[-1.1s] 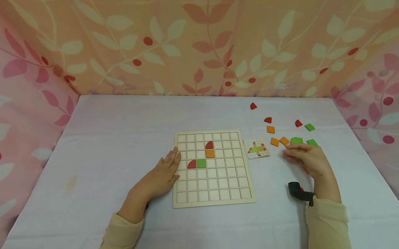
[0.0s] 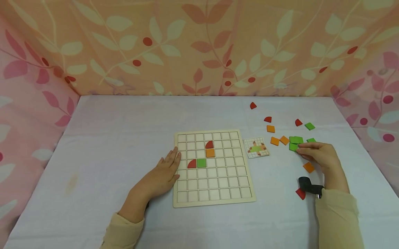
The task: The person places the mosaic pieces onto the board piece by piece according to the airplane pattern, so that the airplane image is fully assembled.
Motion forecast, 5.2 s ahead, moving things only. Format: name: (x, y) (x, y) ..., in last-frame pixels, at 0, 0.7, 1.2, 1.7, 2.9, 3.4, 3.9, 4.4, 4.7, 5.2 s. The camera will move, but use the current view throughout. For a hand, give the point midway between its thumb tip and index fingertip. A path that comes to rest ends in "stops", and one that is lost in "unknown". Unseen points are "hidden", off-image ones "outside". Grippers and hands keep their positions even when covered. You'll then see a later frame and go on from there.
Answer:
green square tile: (294, 147) (293, 149) (291, 148) (287, 146) (258, 148) (244, 152) (229, 157) (218, 160) (214, 161) (212, 163)
right hand: (296, 148) (296, 149) (294, 147) (289, 144) (262, 147) (248, 151) (232, 156) (220, 159) (216, 159) (214, 160)

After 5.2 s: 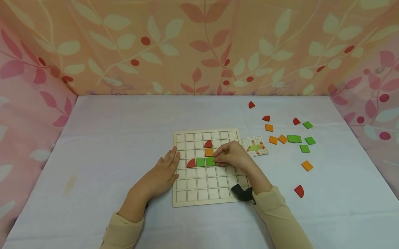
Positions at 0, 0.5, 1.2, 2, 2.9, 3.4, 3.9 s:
right hand: (213, 160) (214, 160) (232, 155) (273, 146) (309, 149) (309, 148) (306, 149)

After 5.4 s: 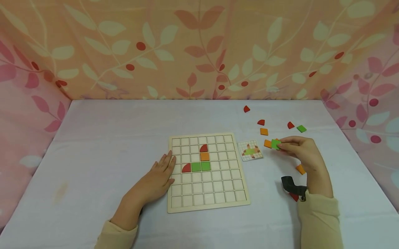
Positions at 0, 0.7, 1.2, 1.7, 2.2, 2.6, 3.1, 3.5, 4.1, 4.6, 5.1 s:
green square tile: (276, 144) (255, 148) (244, 153) (222, 163) (218, 165) stops
right hand: (278, 143) (259, 146) (248, 151) (224, 161) (219, 164) (218, 164) (218, 164) (219, 163) (239, 152) (268, 143) (281, 141)

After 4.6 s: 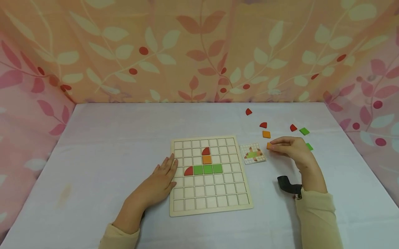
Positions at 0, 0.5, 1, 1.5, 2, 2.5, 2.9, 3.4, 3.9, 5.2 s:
orange square tile: (280, 145) (280, 145) (280, 145) (280, 146) (279, 146) (278, 146) (278, 147) (279, 147) (272, 147) (231, 163)
right hand: (271, 145) (283, 144) (285, 143) (284, 142) (280, 145) (279, 146) (279, 148) (282, 144) (276, 144) (234, 162)

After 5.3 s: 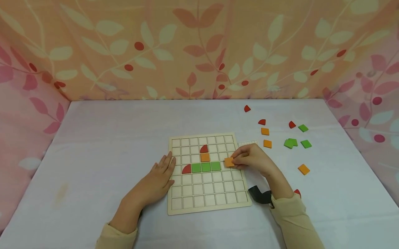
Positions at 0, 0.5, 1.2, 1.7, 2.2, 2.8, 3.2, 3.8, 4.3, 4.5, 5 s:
orange square tile: (267, 144) (267, 144) (267, 144) (267, 144) (267, 144) (267, 144) (268, 143) (268, 144) (268, 143) (267, 142) (258, 146)
right hand: (232, 161) (231, 163) (230, 164) (245, 155) (271, 143) (272, 141) (271, 143) (273, 143) (273, 141) (271, 140) (263, 144)

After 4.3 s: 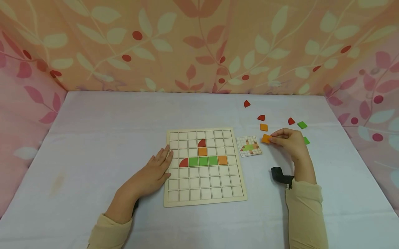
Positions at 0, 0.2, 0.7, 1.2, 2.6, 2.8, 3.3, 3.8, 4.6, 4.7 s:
orange square tile: (266, 139) (265, 139) (256, 142) (245, 149) (232, 160) stops
right hand: (271, 138) (269, 137) (261, 140) (249, 147) (235, 158) (235, 158) (244, 148) (260, 126) (267, 116) (267, 116)

